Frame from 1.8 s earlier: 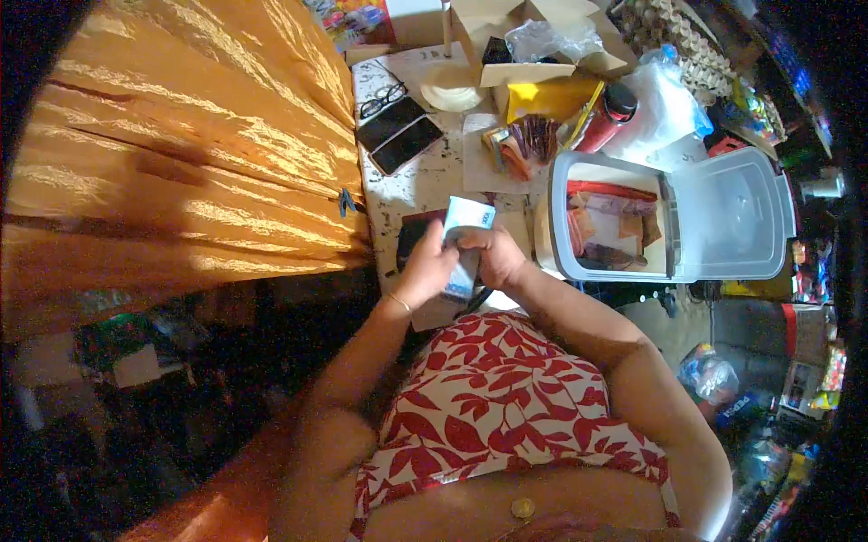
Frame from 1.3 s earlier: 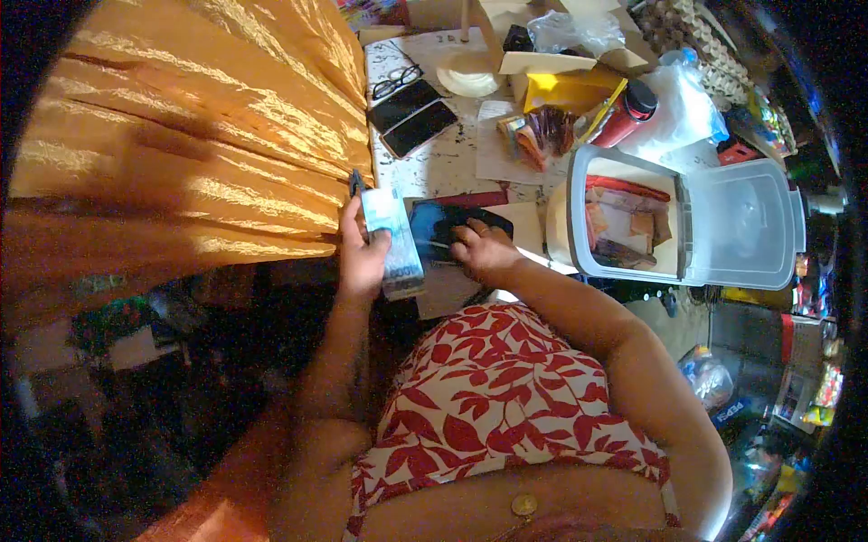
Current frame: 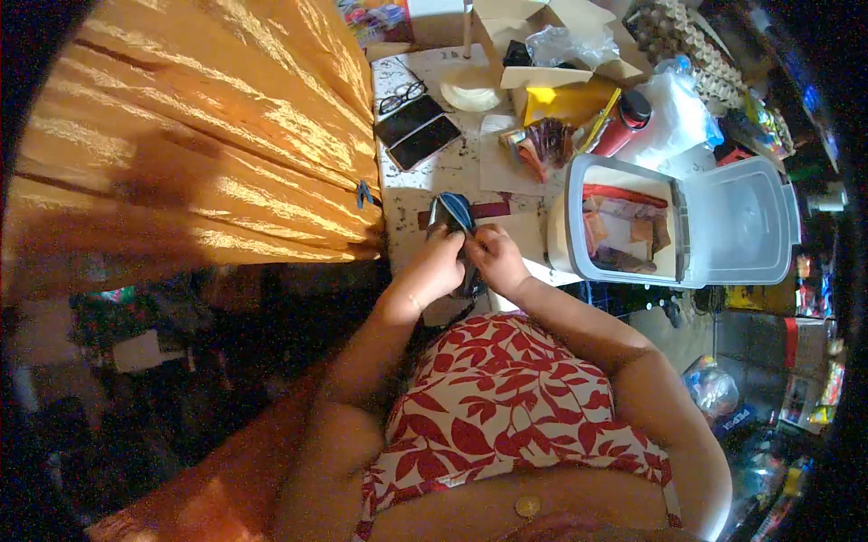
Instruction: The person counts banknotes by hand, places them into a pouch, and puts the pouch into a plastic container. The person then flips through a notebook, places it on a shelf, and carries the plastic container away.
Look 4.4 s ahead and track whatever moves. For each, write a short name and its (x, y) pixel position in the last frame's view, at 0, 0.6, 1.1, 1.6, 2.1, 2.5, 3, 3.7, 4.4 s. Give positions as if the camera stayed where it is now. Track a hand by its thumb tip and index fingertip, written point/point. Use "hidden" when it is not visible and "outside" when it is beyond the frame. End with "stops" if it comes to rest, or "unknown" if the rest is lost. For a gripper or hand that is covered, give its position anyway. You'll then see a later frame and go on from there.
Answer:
blue zip pouch: (457, 236) (469, 272) (466, 281) (508, 228) (592, 172) (668, 241) hidden hidden hidden
green notebook: (522, 247) (522, 247) (522, 247) (522, 247) (522, 247) (522, 247) (522, 247) (475, 255) (451, 245)
left hand: (452, 254)/(454, 236) (464, 240)/(471, 230) (464, 265)/(461, 260) (398, 274)/(394, 245) (564, 147)/(560, 77) (662, 220)/(670, 206) (503, 168)/(503, 164) (420, 297)/(403, 291) (406, 287)/(398, 283)
right hand: (470, 246)/(475, 245) (491, 240)/(493, 215) (480, 270)/(479, 255) (567, 234)/(571, 219) (725, 237)/(751, 237) (759, 267)/(785, 279) (656, 269)/(661, 261) (548, 298)/(537, 298) (501, 261)/(509, 258)

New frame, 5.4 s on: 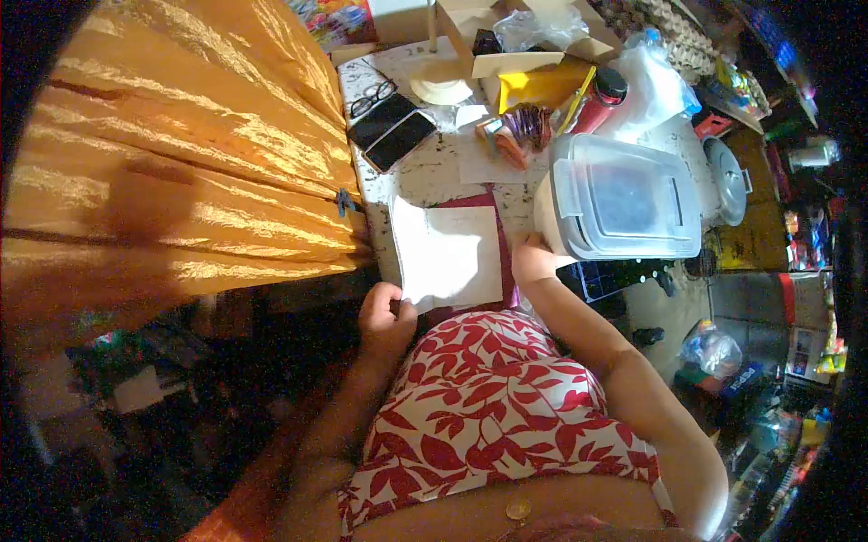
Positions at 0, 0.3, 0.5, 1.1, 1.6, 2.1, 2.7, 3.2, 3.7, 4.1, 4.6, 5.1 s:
green notebook: (441, 255) (449, 257) (455, 255) (461, 247) (442, 197) (612, 67) (733, 45) hidden hidden hidden hidden hidden
magenta folder: (499, 255) (499, 255) (499, 255) (371, 253) (395, 221) hidden hidden hidden hidden hidden hidden hidden
left hand: (405, 299)/(397, 295) (421, 297)/(414, 290) (452, 295)/(446, 274) (426, 269)/(403, 236) (376, 255)/(377, 219) (483, 162)/(427, 86) (614, 107)/(533, 26) (732, 61)/outside (546, 79)/(543, 68) (450, 208)/(440, 205) (469, 202)/(454, 204) (462, 211)/(451, 208)
right hand: (519, 251)/(522, 241) (501, 258)/(507, 241) (507, 264)/(515, 257) (476, 282)/(474, 252) (484, 255)/(464, 207) (621, 174)/(613, 88) (781, 144)/(728, 42) (741, 101)/(761, 90) unknown

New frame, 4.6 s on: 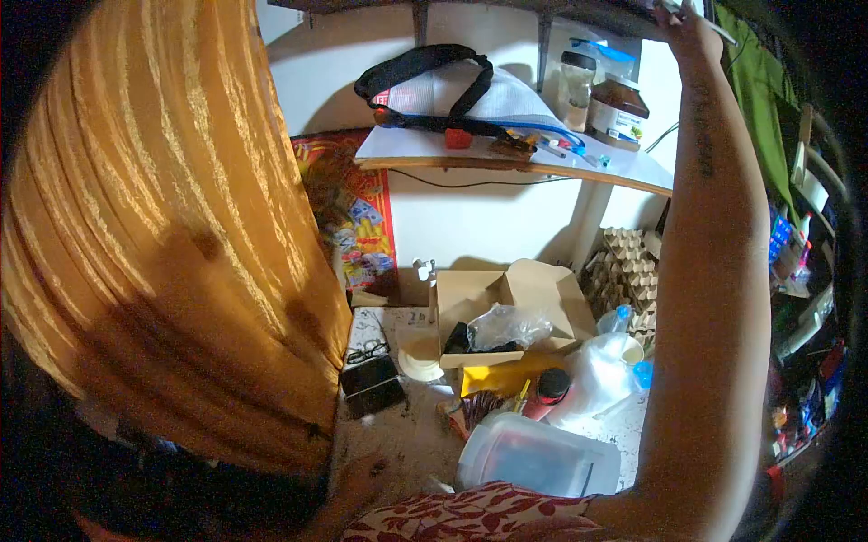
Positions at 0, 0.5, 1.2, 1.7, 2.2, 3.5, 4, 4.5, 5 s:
plastic container with hinged lid: (540, 458) (540, 458) (540, 458) (539, 458) (525, 477) (343, 485) (349, 490) (346, 486) (347, 483)
left hand: (390, 471)/(383, 467) (392, 472)/(388, 466) (407, 479)/(403, 476) (477, 420)/(477, 416) (449, 448)/(452, 442) (249, 484)/(248, 483) (254, 487)/(256, 487) (253, 485)/(255, 483) (254, 491)/(247, 487)
right hand: (666, 2)/(684, 13) (658, 5)/(659, 9) (658, 315)/(663, 286) (612, 472)/(611, 475) (611, 482)/(603, 483) (373, 416)/(370, 396) (356, 427)/(352, 399) (359, 430)/(350, 406) (357, 426)/(347, 408)

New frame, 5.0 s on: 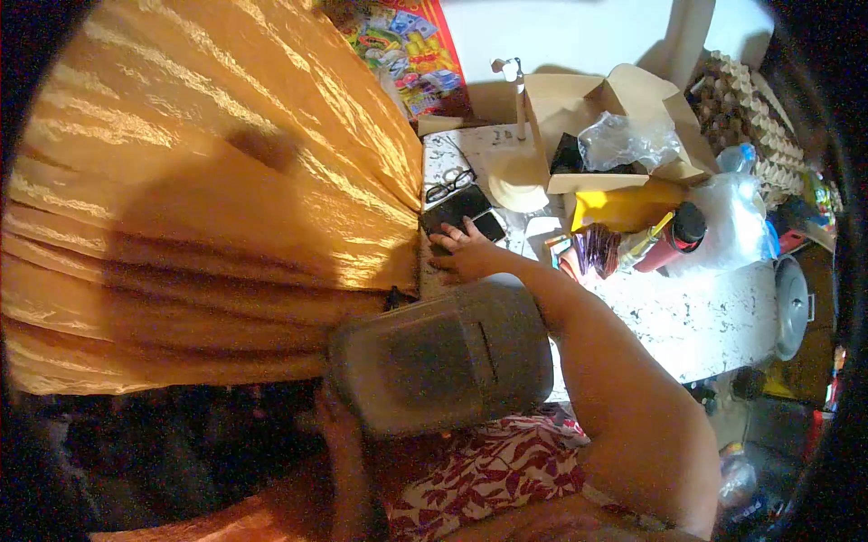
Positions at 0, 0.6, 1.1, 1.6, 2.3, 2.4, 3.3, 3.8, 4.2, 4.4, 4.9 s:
smartphone with light-edged case: (475, 230) (489, 241) (484, 250) (485, 249) (504, 247) (529, 248) (571, 260) (556, 270) (548, 265) (542, 262) (562, 268)
left hand: (333, 395)/(327, 389) (334, 397)/(325, 390) (332, 389)/(329, 381) (327, 388)/(330, 378) (333, 386)/(337, 378) (329, 385)/(332, 380) (328, 382)/(337, 375) (327, 371)/(331, 367) (336, 360)/(335, 356) stops
right hand: (447, 282)/(433, 261) (478, 271)/(480, 246) (497, 255)/(508, 225) (482, 262)/(480, 242) (506, 275)/(506, 236) (535, 275)/(523, 235) (573, 279)/(561, 245) (558, 298)/(552, 294) (556, 277)/(545, 255) (558, 268)/(547, 248) (575, 296)/(572, 247)

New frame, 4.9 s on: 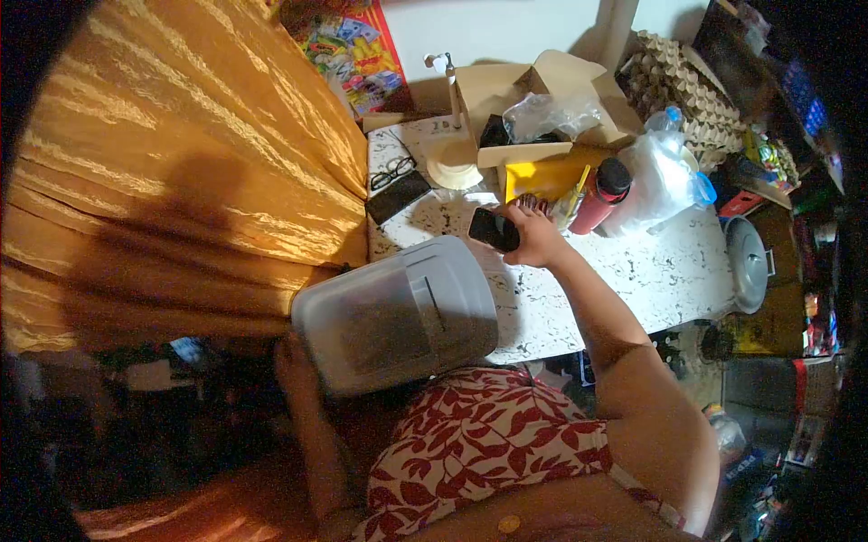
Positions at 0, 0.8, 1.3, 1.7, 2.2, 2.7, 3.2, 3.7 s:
plastic container with hinged lid: (395, 314) (394, 316) (395, 316) (387, 323) (331, 383) (319, 454) (311, 454) (257, 480)
left hand: (293, 334)/(292, 335) (289, 338)/(294, 335) (288, 341)/(291, 338) (299, 337)/(298, 331) (265, 402)/(268, 391) (269, 495)/(276, 488) (278, 488)/(285, 482) (251, 506)/(257, 499)
right hand: (510, 253)/(502, 209) (504, 244)/(495, 212) (507, 233)/(500, 210) (483, 258)/(476, 254) (407, 340)/(401, 321) (357, 396)/(349, 388) (331, 408)/(329, 406) (384, 390)/(382, 384)

